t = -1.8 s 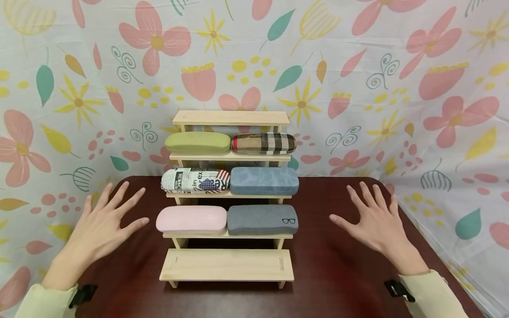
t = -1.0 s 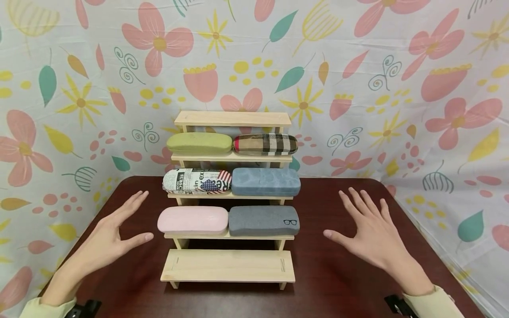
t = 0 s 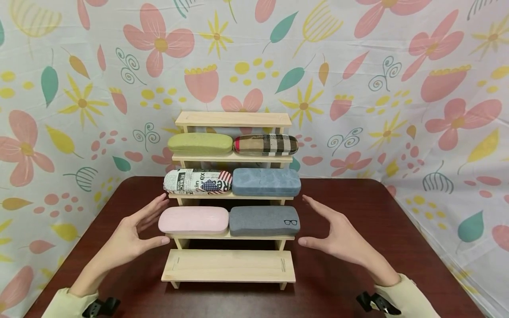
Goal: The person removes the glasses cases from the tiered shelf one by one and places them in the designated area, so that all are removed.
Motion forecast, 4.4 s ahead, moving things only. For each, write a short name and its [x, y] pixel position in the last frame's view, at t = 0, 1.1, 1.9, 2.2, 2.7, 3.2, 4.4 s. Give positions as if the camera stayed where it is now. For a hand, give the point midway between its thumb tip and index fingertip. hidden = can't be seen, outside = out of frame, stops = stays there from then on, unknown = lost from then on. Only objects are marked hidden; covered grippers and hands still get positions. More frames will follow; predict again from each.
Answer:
gray glasses case with glasses logo: [264, 220] [264, 220] [265, 220] [269, 220] [271, 221] [274, 221] [299, 223]
right hand: [309, 216] [297, 219] [294, 219] [298, 221] [296, 222] [295, 222] [323, 222]

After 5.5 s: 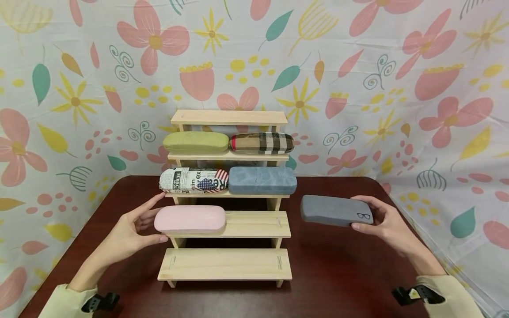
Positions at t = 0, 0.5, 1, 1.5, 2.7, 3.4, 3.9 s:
gray glasses case with glasses logo: [336, 211] [326, 200] [315, 196] [308, 195] stops
right hand: [360, 212] [347, 201] [334, 195] [327, 193] [323, 194] stops

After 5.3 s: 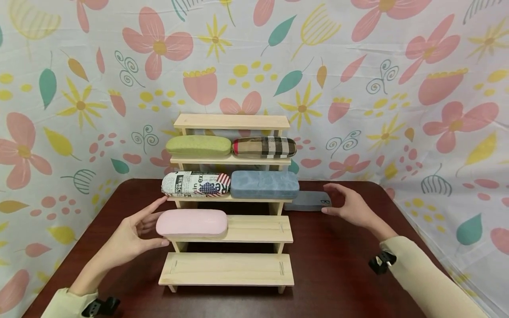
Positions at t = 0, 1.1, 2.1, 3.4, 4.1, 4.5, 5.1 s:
pink glasses case: [192, 223] [192, 223] [192, 223] [204, 225] [208, 226] [212, 227] [227, 227]
right hand: [331, 198] [274, 235] [226, 223] [231, 226] [233, 227] [236, 227] [251, 226]

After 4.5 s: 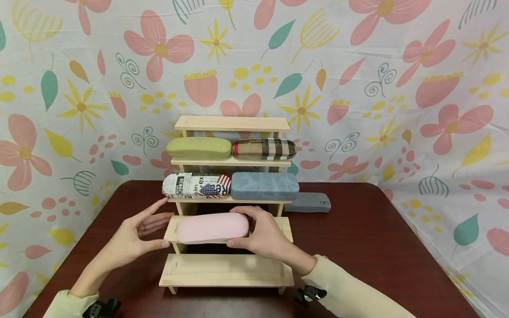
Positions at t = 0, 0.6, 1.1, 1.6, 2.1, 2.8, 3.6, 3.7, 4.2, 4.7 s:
pink glasses case: [212, 228] [227, 228] [245, 229] [268, 225] [290, 222] [313, 220] [331, 221] [331, 222] [322, 222] [318, 221]
right hand: [237, 228] [251, 227] [270, 229] [293, 226] [315, 223] [338, 221] [355, 224] [355, 224] [345, 222] [339, 221]

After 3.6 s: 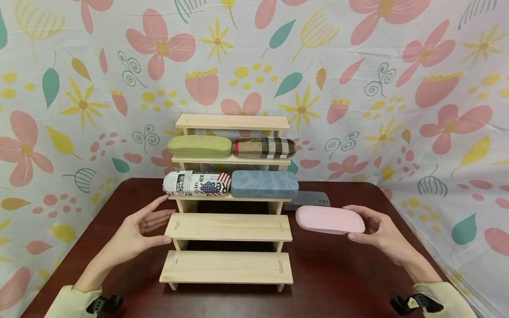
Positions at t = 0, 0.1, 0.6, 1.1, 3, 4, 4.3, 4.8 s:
pink glasses case: [330, 220] [330, 221] [321, 221] [318, 219] [312, 216] stops
right hand: [354, 223] [354, 222] [344, 221] [338, 220] [331, 215] [337, 216] stops

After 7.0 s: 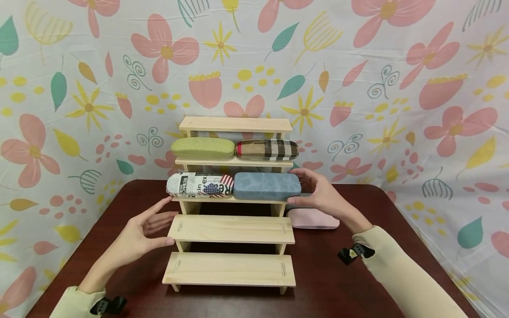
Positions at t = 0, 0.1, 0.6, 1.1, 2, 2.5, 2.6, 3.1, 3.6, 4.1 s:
mottled blue glasses case: [267, 186] [267, 186] [272, 188] [273, 188] [290, 194] [308, 201] [312, 203] [331, 209] [343, 216] [338, 232]
right hand: [297, 186] [296, 185] [300, 187] [296, 187] [314, 194] [332, 201] [336, 203] [355, 211] [367, 218] [361, 232]

